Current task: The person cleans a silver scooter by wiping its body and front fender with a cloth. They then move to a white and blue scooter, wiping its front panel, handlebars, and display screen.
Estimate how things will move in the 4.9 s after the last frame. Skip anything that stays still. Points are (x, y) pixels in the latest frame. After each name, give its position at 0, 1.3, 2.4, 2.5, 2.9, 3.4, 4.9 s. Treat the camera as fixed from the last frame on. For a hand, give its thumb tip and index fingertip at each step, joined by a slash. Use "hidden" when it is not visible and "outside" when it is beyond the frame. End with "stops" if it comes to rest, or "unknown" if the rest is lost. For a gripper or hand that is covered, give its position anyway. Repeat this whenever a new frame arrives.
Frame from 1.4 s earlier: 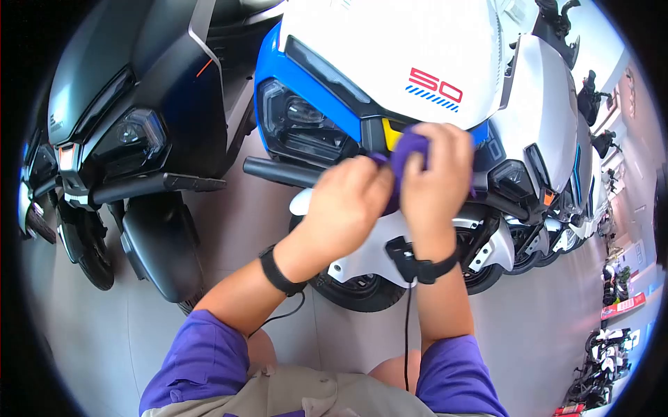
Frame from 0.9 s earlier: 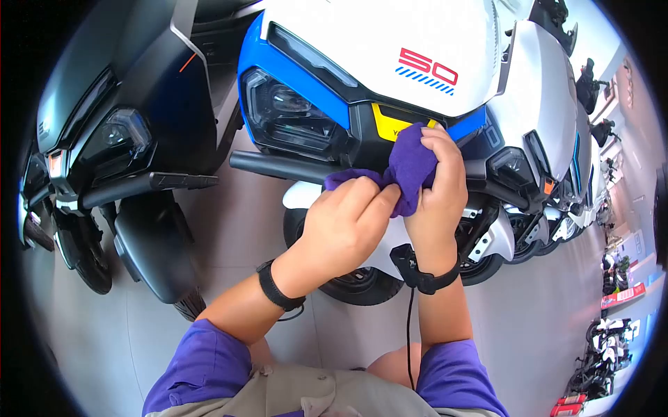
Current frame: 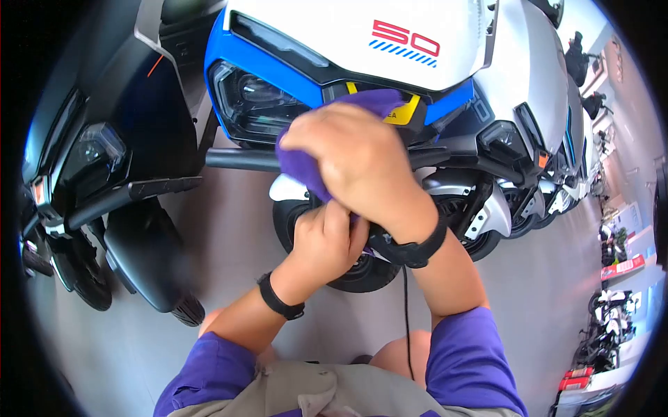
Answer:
purple cleaning cloth: (318, 156) (275, 162) outside outside outside hidden hidden
left hand: (362, 216)/(355, 208) (255, 165)/(254, 142) outside outside outside unknown
right hand: (331, 142)/(300, 135) (308, 168)/(291, 147) outside unknown

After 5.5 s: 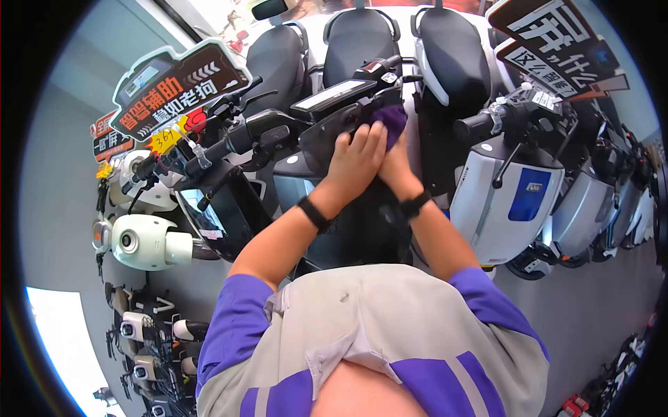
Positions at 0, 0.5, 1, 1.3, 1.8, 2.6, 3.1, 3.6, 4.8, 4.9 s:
purple cleaning cloth: (389, 122) (396, 112) (420, 114) (406, 125) (409, 113) (408, 111) (413, 107) (386, 153) (314, 158) (309, 162)
left hand: (373, 151)/(383, 127) (379, 139)/(388, 118) (419, 146)/(430, 131) (407, 154)/(416, 140) (402, 146)/(411, 131) (401, 140)/(408, 125) (404, 142)/(413, 129) (348, 189)/(356, 170) (297, 142)/(315, 130) (290, 159)/(307, 142)
right hand: (361, 145)/(384, 116) (365, 132)/(397, 102) (399, 109)/(402, 94) (388, 119)/(380, 112) (403, 101)/(384, 98) (395, 93)/(380, 92) (418, 91)/(397, 85) (404, 129)/(386, 119) (328, 193)/(320, 183) (325, 205)/(320, 200)

